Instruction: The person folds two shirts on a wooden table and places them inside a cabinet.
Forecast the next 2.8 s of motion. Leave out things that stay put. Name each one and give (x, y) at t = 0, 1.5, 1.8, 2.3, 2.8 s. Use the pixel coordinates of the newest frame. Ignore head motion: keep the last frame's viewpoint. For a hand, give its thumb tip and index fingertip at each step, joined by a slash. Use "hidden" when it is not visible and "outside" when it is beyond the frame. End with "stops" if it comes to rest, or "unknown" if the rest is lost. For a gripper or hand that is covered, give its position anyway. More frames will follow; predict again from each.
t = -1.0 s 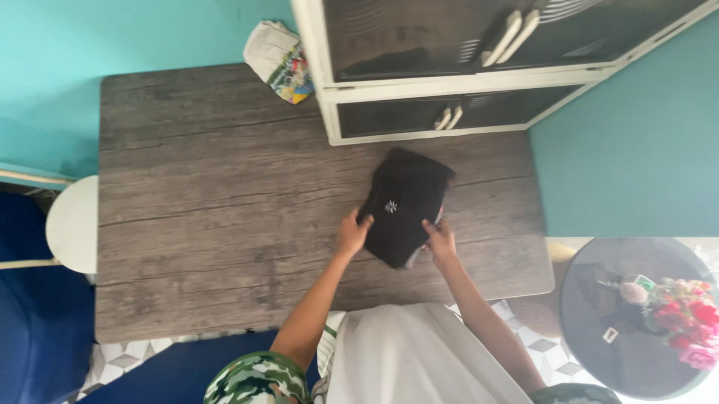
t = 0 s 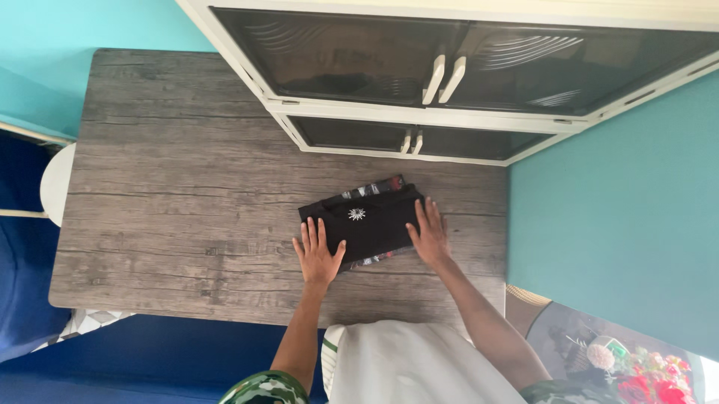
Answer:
left hand: (345, 241)/(319, 218) (366, 250)/(354, 221) (355, 252)/(332, 219) (336, 219)/(318, 195) (336, 205)/(315, 184)
right hand: (409, 224)/(421, 199) (373, 244)/(377, 223) (381, 246)/(389, 225) (416, 222)/(433, 205) (402, 216)/(413, 195)

